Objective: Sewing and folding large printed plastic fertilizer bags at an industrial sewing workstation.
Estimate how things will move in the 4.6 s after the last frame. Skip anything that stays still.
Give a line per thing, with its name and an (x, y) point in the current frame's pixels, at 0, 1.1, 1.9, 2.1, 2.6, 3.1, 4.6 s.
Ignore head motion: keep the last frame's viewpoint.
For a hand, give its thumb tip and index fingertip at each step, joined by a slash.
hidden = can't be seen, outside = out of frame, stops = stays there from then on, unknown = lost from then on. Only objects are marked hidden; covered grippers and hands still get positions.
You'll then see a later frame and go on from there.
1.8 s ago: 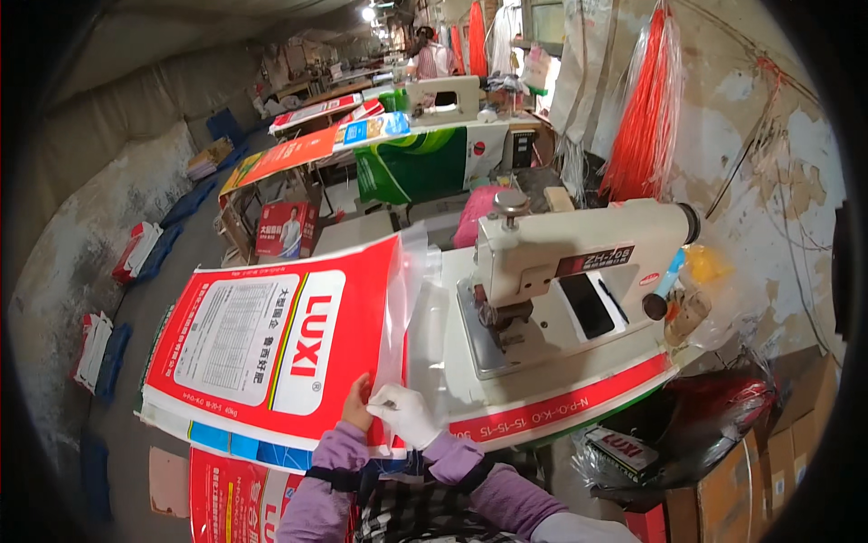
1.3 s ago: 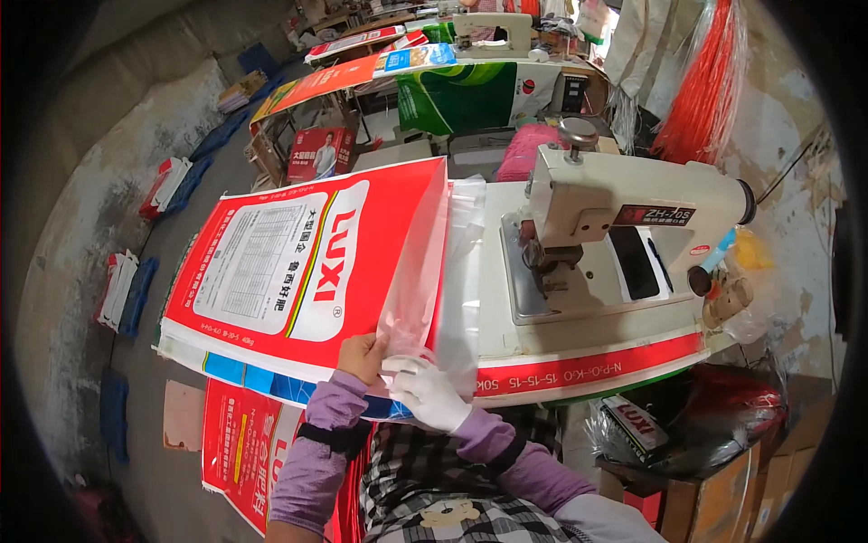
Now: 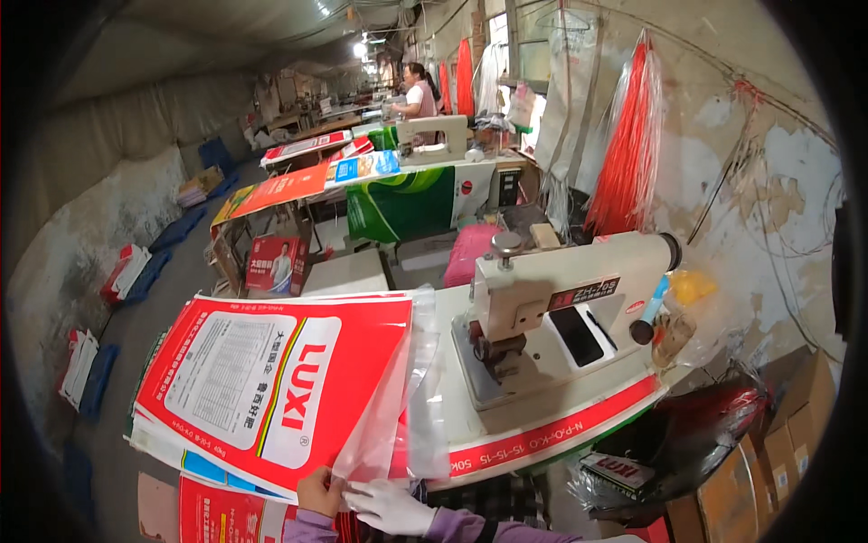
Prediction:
red LUXI fertilizer bag with clear liner: (278, 384) (259, 423) (272, 416) (272, 415) (257, 419) (367, 413) (371, 392)
left hand: (341, 482)/(337, 480) outside outside outside outside (383, 333)/(396, 325) (420, 501)/(425, 499)
right hand: (362, 513)/(352, 496) (378, 438)/(381, 428) (426, 423)/(416, 423) (429, 414)/(425, 409) (386, 447)/(371, 438) (471, 491)/(460, 480) (457, 449)/(453, 449)

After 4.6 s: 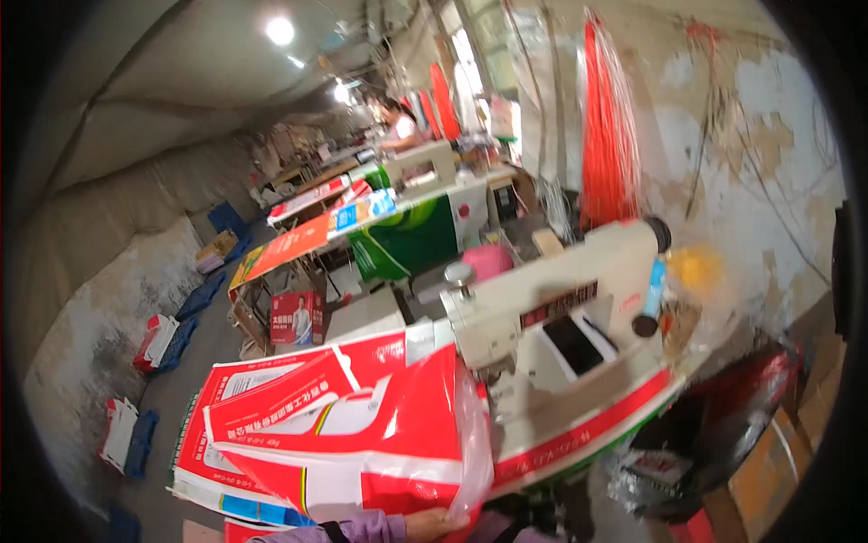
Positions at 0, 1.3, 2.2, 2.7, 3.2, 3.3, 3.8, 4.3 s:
red LUXI fertilizer bag with clear liner: (373, 432) (357, 391) (396, 410) (318, 365) (319, 443) (312, 451) (332, 468) (324, 421)
left hand: (431, 526)/(437, 523) (430, 463)/(417, 453) (359, 320)/(365, 297) (154, 332)/(153, 322) (505, 480)/(519, 438) (425, 413)/(424, 401) (475, 511)/(486, 486) (286, 503)/(290, 479)
right hand: (465, 473)/(459, 474) (459, 429)/(467, 404) (452, 451)/(459, 423) (432, 452)/(432, 438) outside/(441, 537) (447, 533)/(465, 536) (480, 531)/(490, 531) (440, 493)/(442, 484)

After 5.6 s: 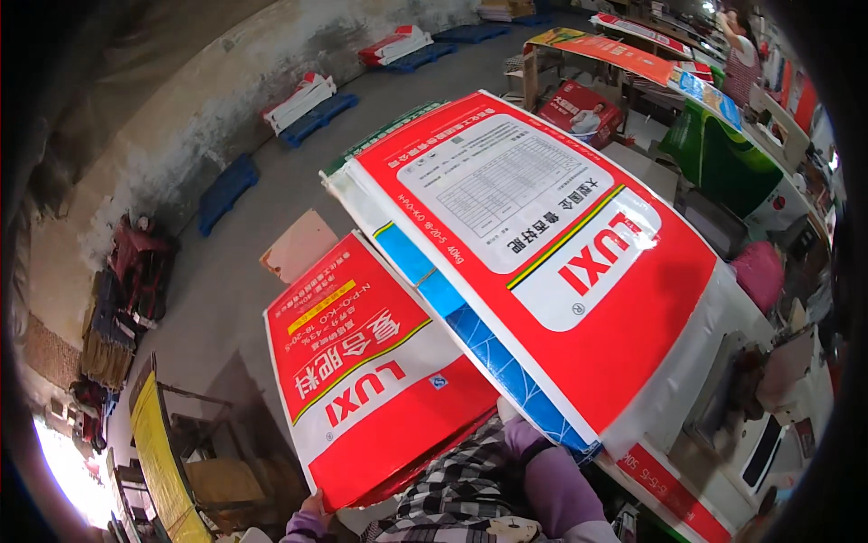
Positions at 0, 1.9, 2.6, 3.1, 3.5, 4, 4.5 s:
red LUXI fertilizer bag with clear liner: (369, 373) (365, 352) stops
red LUXI fertilizer bag with clear liner: (536, 231) (548, 216) (554, 230) (552, 231) (551, 232) (551, 230) (537, 224)
left hand: (319, 488)/(329, 487) (631, 379)/(634, 375) (628, 388)/(627, 386) (631, 393)/(630, 392) (625, 393)/(623, 391) (621, 370)/(623, 373) (608, 368)/(614, 349)
right hand: (503, 411)/(502, 391) (658, 391)/(654, 394) (631, 405)/(620, 407) (635, 410)/(619, 412) (632, 405)/(618, 421) (636, 415)/(634, 415) (614, 381)/(617, 383)

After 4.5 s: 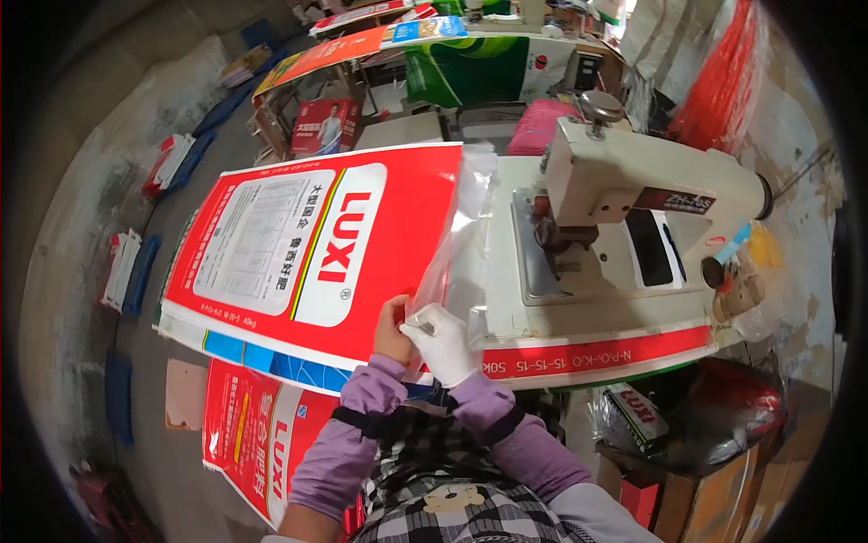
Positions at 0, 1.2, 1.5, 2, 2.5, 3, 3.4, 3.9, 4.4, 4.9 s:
red LUXI fertilizer bag with clear liner: (309, 251) (296, 329) (317, 311) (306, 323) (428, 325) (451, 306) (441, 170) (435, 278) (450, 260) (445, 265)
left hand: (413, 317)/(407, 299) (286, 486)/(281, 469) (273, 466)/(267, 459) (206, 409)/(207, 406) (487, 206)/(498, 206) (510, 216)/(516, 216) (395, 247)/(397, 238) (503, 415)/(508, 392) (508, 451)/(516, 438) (537, 459)/(520, 436)
right hand: (409, 326)/(417, 325) (484, 282)/(504, 264) (486, 297)/(485, 285) (408, 352)/(395, 340) (572, 428)/(580, 410) (549, 451)/(549, 429) (538, 302)/(535, 286) (538, 352)/(517, 333) (506, 378)/(540, 334) (536, 296)/(553, 259)

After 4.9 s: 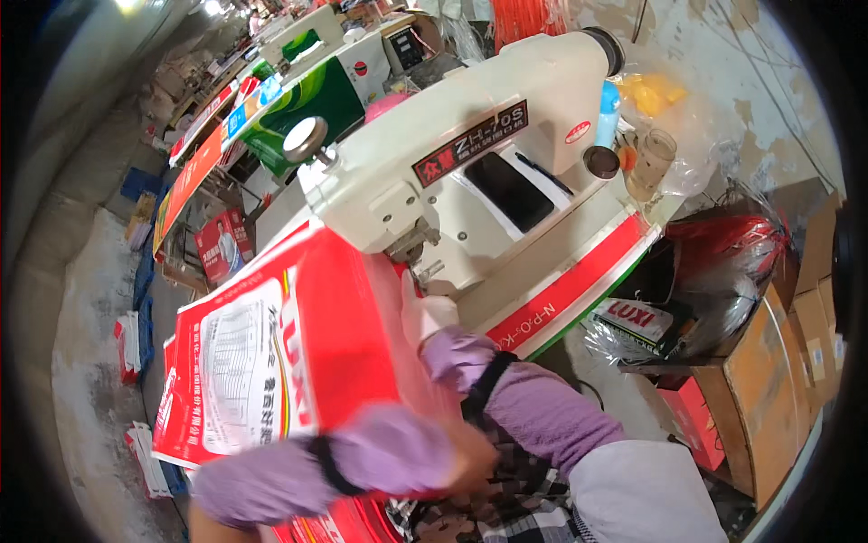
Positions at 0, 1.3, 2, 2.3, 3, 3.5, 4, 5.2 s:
red LUXI fertilizer bag with clear liner: (298, 356) (294, 418) (307, 369) (310, 342) (284, 386) (248, 412) (291, 356) outside
left hand: (457, 477)/(436, 462) (486, 483)/(495, 469) (475, 489)/(496, 472) (181, 308)/(179, 289) (382, 463)/(388, 420) (404, 324)/(391, 294) (276, 473)/(246, 441) outside
right hand: (418, 311)/(413, 270) (423, 335)/(431, 292) (408, 315)/(411, 318) (427, 344)/(422, 308) (411, 484)/(415, 474) (434, 474)/(458, 471) (437, 406)/(439, 395) (384, 516)/(369, 489)

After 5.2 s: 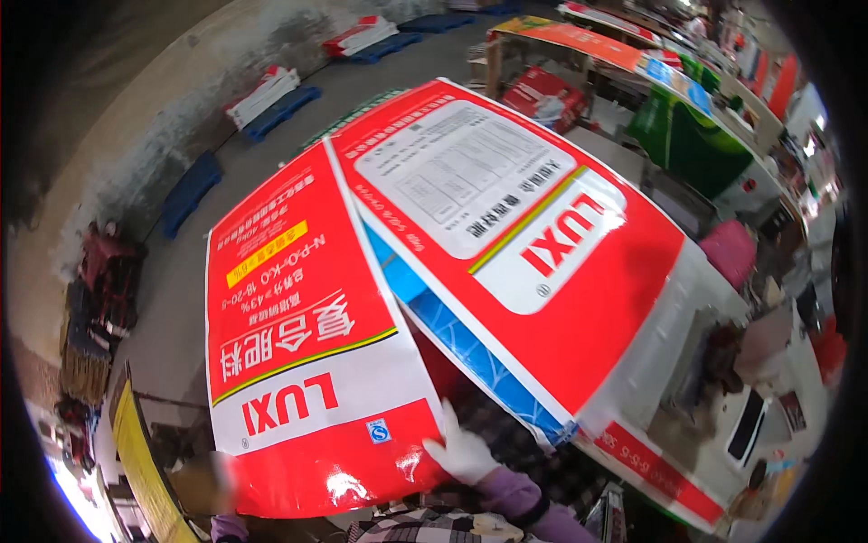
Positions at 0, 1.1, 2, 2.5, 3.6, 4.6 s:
red LUXI fertilizer bag with clear liner: (312, 339) (365, 356) stops
red LUXI fertilizer bag with clear liner: (502, 217) (502, 217) (495, 200) (495, 198) (493, 192) (465, 254)
left hand: (236, 485)/(237, 481) (551, 417)/(561, 399) (590, 360)/(585, 356) (595, 310)/(596, 308) (566, 360)/(555, 353) (353, 387)/(361, 371)
right hand: (428, 444)/(445, 408) (453, 439)/(448, 429) (636, 391)/(633, 386) (600, 378)/(599, 386) (556, 394)/(547, 390) (638, 369)/(663, 351)

